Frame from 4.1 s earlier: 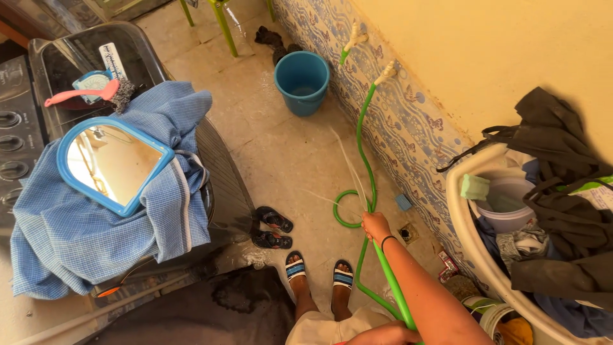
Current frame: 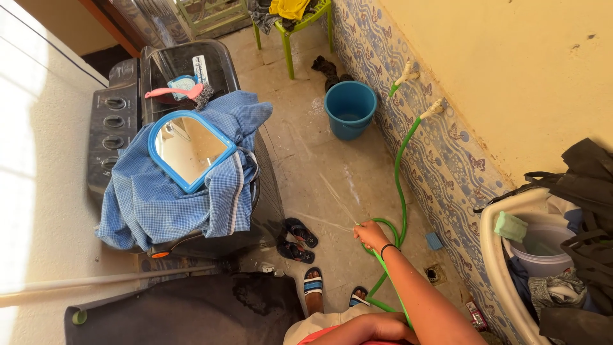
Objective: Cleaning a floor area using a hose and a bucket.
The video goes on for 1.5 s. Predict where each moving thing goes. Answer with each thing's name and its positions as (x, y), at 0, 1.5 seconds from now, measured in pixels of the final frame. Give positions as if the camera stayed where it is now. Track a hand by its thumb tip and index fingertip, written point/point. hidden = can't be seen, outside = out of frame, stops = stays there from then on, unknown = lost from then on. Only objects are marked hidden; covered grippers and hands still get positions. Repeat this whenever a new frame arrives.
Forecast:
left hand: (417, 341)/(431, 333) (398, 342)/(408, 326)
right hand: (357, 230)/(359, 236) (347, 216)/(349, 220)

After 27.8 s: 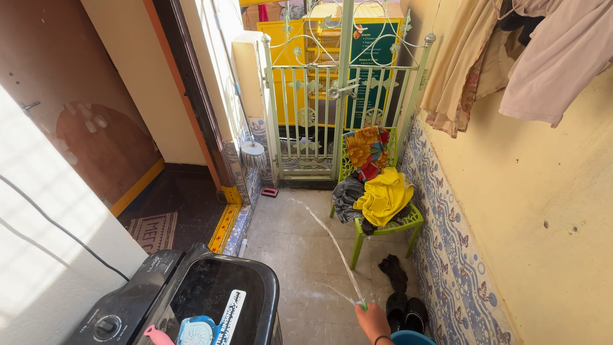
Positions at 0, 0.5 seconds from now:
green garden hose: (363, 306) (379, 341)
right hand: (358, 305)/(363, 319) (354, 285)/(360, 293)

